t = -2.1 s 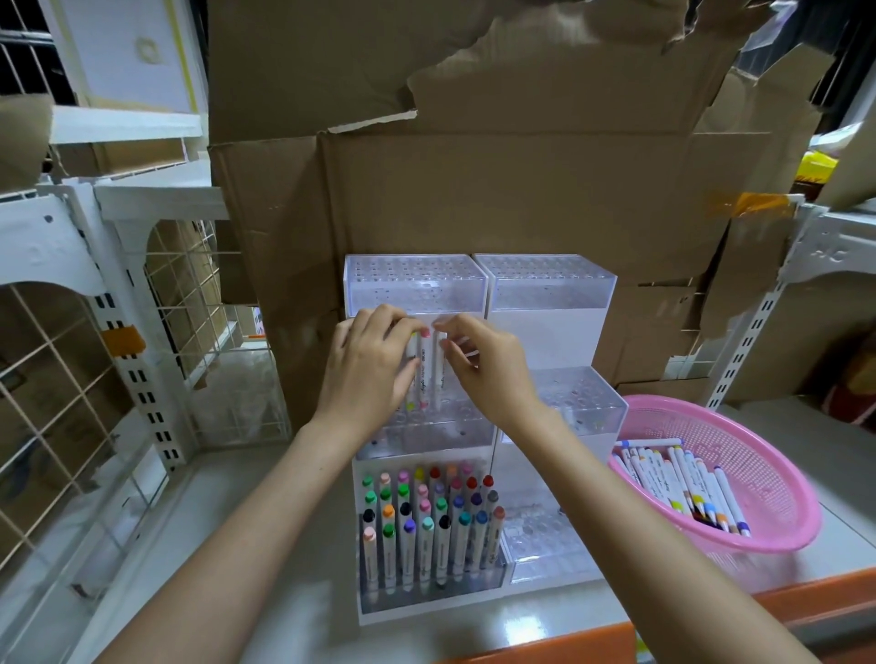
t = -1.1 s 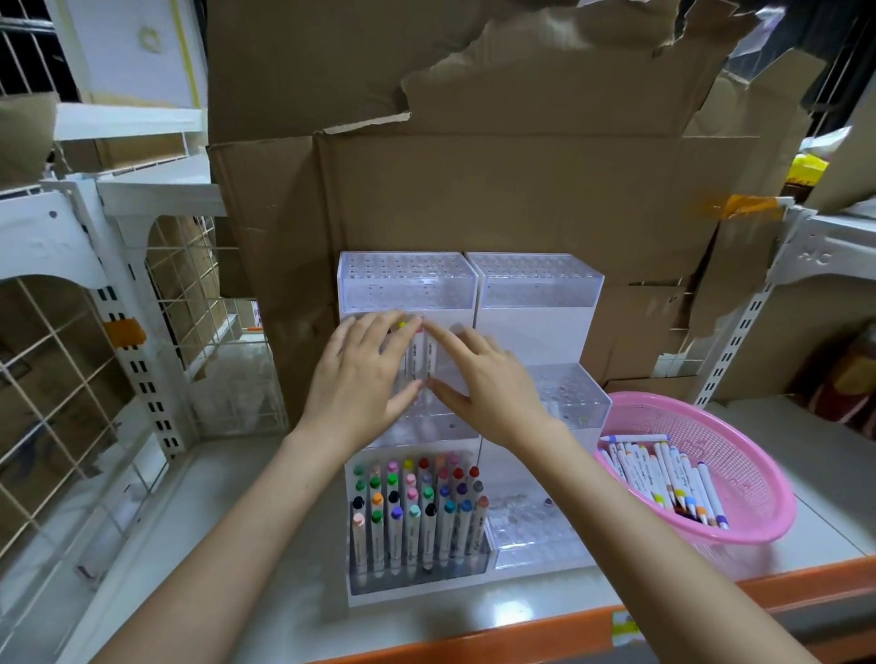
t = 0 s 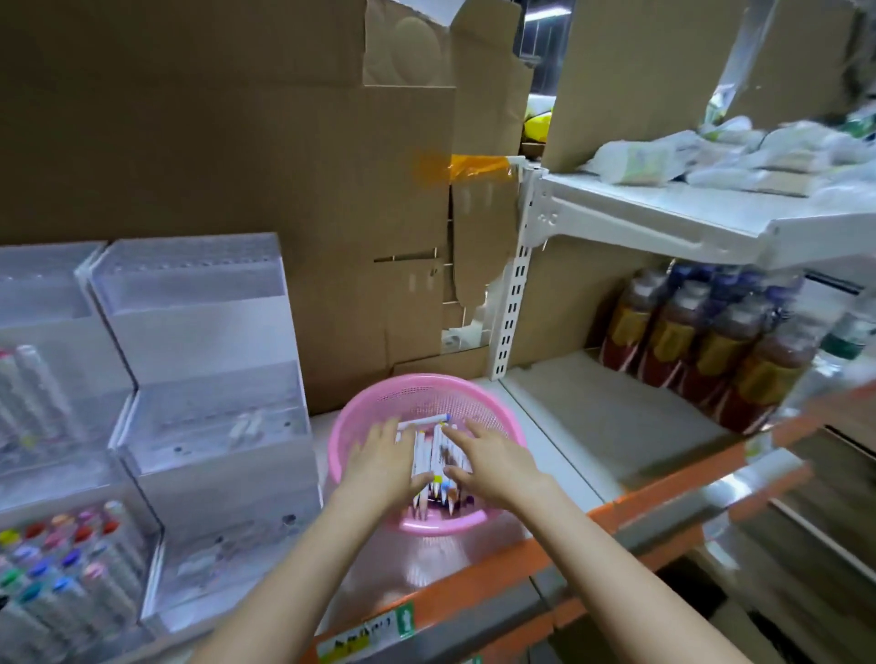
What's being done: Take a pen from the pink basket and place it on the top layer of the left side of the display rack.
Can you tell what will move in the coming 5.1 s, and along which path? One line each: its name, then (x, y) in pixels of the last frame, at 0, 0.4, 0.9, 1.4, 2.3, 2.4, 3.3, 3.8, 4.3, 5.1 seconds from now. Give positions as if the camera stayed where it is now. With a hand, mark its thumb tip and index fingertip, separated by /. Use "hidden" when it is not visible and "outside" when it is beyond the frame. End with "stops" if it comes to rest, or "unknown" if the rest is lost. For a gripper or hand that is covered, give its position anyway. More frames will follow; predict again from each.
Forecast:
white marker with brown cap: hidden hidden hidden hidden (406, 423) (405, 418) (75, 353) outside (16, 347) (54, 366)
white marker with orange cap: hidden hidden hidden hidden (439, 426) (434, 425) (165, 341) (60, 337) (80, 328) (103, 339)
left hand: (431, 468)/(416, 419) (408, 461)/(396, 442) (416, 464)/(404, 458) (414, 463)/(402, 456) (411, 419)/(408, 382) (409, 410)/(410, 369) (89, 335)/(70, 282) outside (39, 328)/(7, 289) (74, 357)/(51, 324)
right hand: (446, 465)/(443, 423) (441, 454)/(450, 436) (459, 446)/(461, 449) (436, 465)/(455, 461) (440, 431)/(434, 404) (434, 425)/(424, 379) (150, 338)/(135, 282) (40, 328)/(32, 272) (66, 322)/(47, 271) (90, 331)/(78, 281)

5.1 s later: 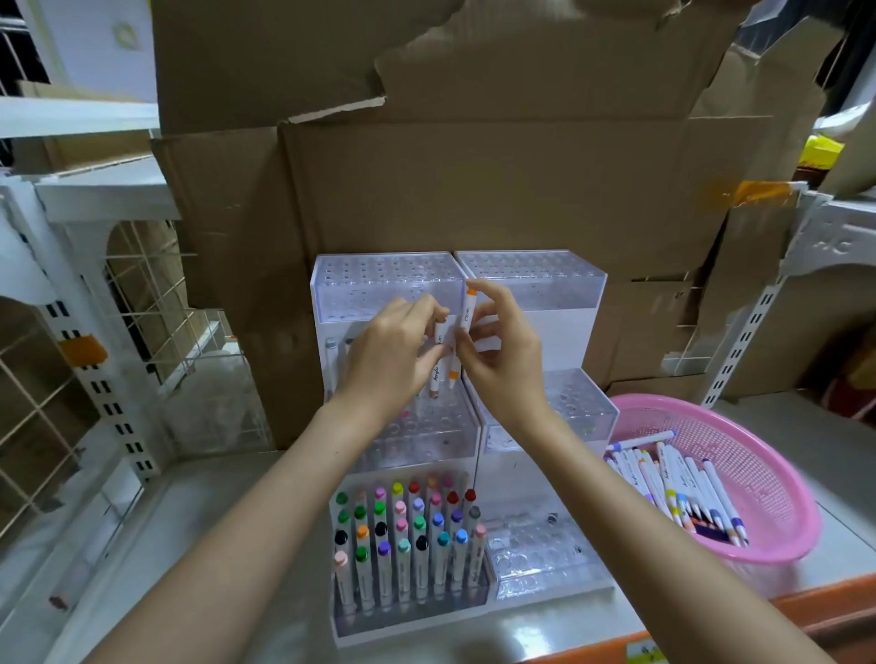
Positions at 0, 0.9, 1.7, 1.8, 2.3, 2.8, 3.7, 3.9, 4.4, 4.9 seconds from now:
white marker with orange cap: (463, 334) (464, 334) (454, 345) (451, 345) (449, 368) (452, 360) stops
left hand: (449, 348)/(441, 319) (434, 371)/(428, 340) (419, 387)/(427, 328) (420, 390)/(426, 329) (418, 398)/(425, 327) (414, 402)/(416, 332) (491, 402)/(480, 344) (582, 419)/(572, 368) (697, 498)/(674, 459) (672, 475)/(658, 475)
right hand: (462, 327)/(468, 286) (464, 328)/(470, 286) (451, 334)/(453, 297) (448, 334)/(450, 300) (461, 337)/(448, 326) (434, 348)/(435, 322) (503, 389)/(499, 330) (589, 406)/(579, 354) (691, 489)/(675, 446) (688, 475)/(676, 468)

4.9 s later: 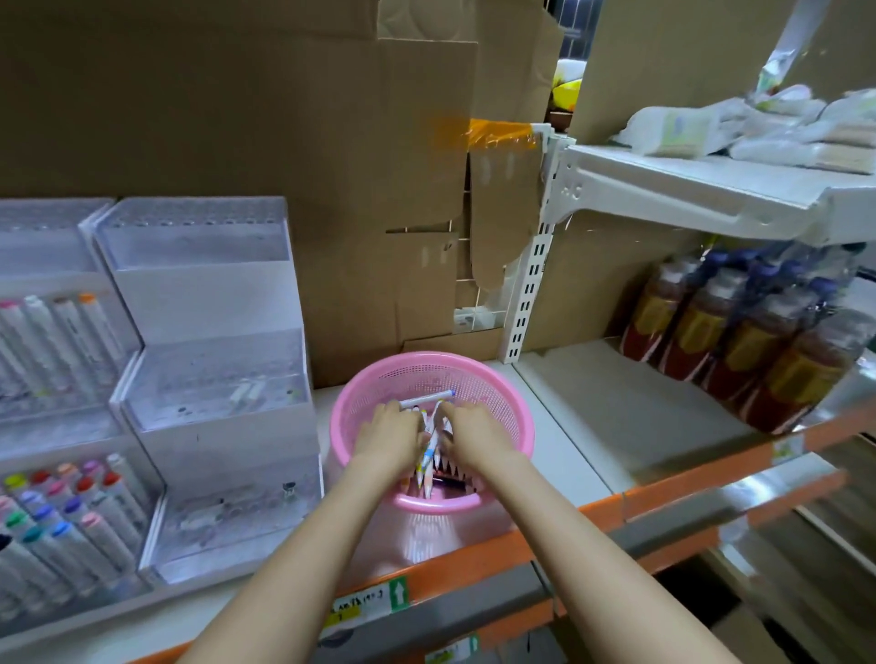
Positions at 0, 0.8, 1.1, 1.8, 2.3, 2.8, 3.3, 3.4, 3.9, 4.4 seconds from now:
white marker with orange cap: hidden hidden (415, 417) (348, 324) (59, 293) outside outside outside outside outside
white marker with light blue cap: hidden hidden (453, 425) (376, 352) (134, 296) outside outside outside outside outside
left hand: (424, 430)/(418, 432) (408, 439)/(406, 413) (416, 418)/(419, 380) (348, 328)/(356, 281) (87, 293)/(54, 233) outside outside outside outside outside
right hand: (445, 428)/(442, 423) (455, 436)/(450, 422) (456, 428)/(449, 400) (379, 349)/(367, 301) (144, 288)/(124, 222) outside outside outside stops

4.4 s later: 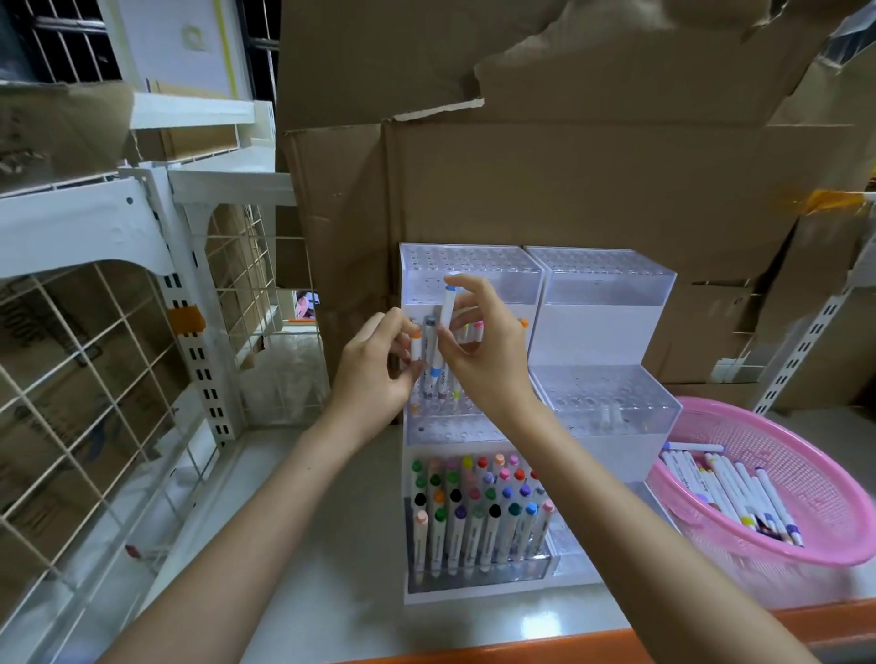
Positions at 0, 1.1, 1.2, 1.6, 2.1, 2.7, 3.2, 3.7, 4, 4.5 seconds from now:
white marker with light blue cap: (442, 333) (436, 345) (434, 346) (435, 345) (431, 371) stops
left hand: (422, 364)/(413, 342) (401, 385)/(415, 327) (400, 383)/(417, 327) (400, 380)/(416, 325) (399, 383)/(415, 323) (404, 380)/(415, 322) (518, 388)/(515, 328) (742, 441)/(717, 396) (743, 492)/(733, 450) (679, 460)/(690, 474)
right hand: (439, 326)/(446, 281) (430, 338)/(435, 292) (430, 339)/(433, 292) (430, 339)/(436, 294) (437, 340)/(432, 326) (428, 350)/(438, 323) (532, 366)/(530, 316) (713, 437)/(711, 387) (758, 475)/(744, 439) (730, 489)/(718, 476)

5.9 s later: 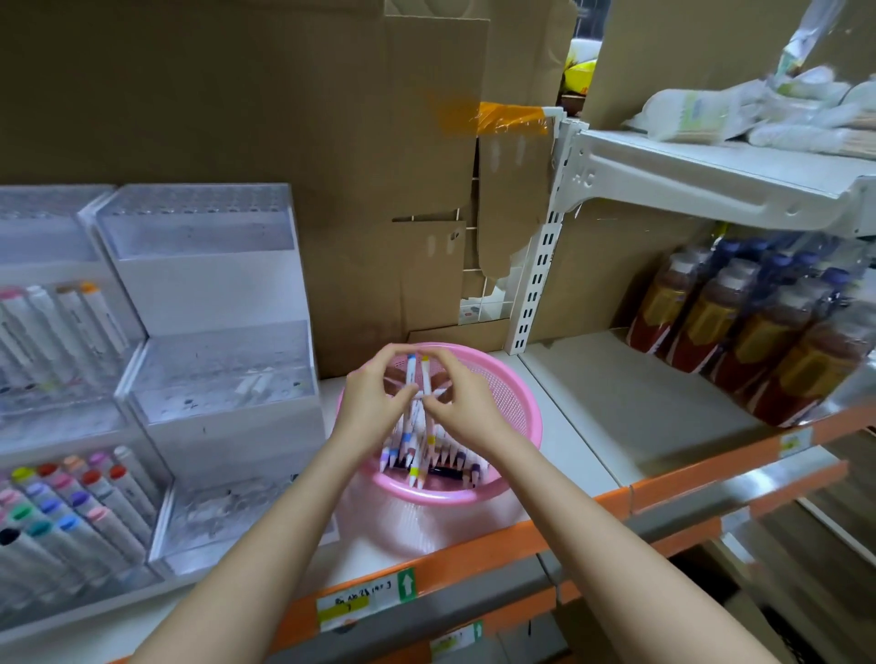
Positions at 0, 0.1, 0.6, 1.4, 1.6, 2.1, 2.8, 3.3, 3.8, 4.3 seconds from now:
white marker with blue cap: (409, 390) (407, 381) (182, 306) outside outside outside outside outside stops
white marker with yellow cap: (427, 393) (422, 384) (244, 305) outside outside outside outside outside outside outside
left hand: (414, 389)/(420, 353) (411, 376)/(418, 338) (184, 286)/(169, 227) outside outside outside outside outside outside outside
right hand: (425, 396)/(414, 351) (417, 382)/(411, 337) (236, 305)/(228, 239) outside outside outside outside outside outside outside

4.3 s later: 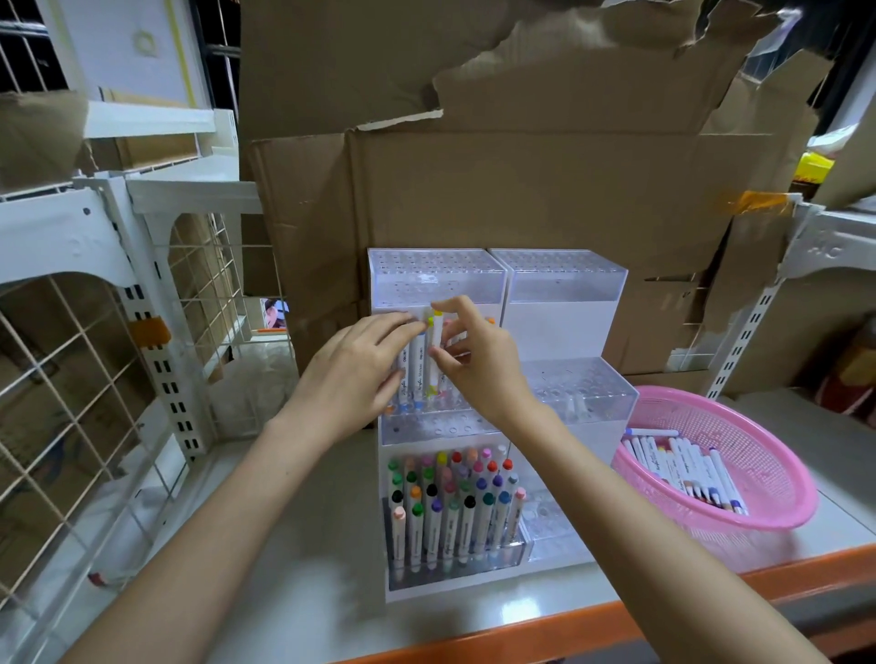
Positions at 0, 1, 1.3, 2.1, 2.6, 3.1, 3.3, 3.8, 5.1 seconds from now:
white marker with violet cap: (652, 433) (652, 433) (652, 433) (652, 433) (658, 433) (654, 445) (656, 439) (663, 389) (444, 328)
white marker with dark purple cap: hidden hidden hidden hidden hidden hidden (708, 451) (697, 401) (469, 318)
left hand: (395, 374)/(419, 322) (409, 372)/(420, 318) (482, 367)/(480, 314) (686, 463)/(669, 436) (668, 444)/(662, 427) (679, 456)/(671, 433) (685, 450)/(672, 401) (692, 385)/(702, 344) (460, 305)/(446, 281)
right hand: (431, 347)/(433, 311) (429, 368)/(434, 323) (485, 363)/(490, 314) (706, 463)/(702, 434) (701, 460)/(702, 448) (714, 462)/(691, 433) (714, 454)/(697, 414) (694, 394)/(686, 356) (463, 308)/(474, 271)

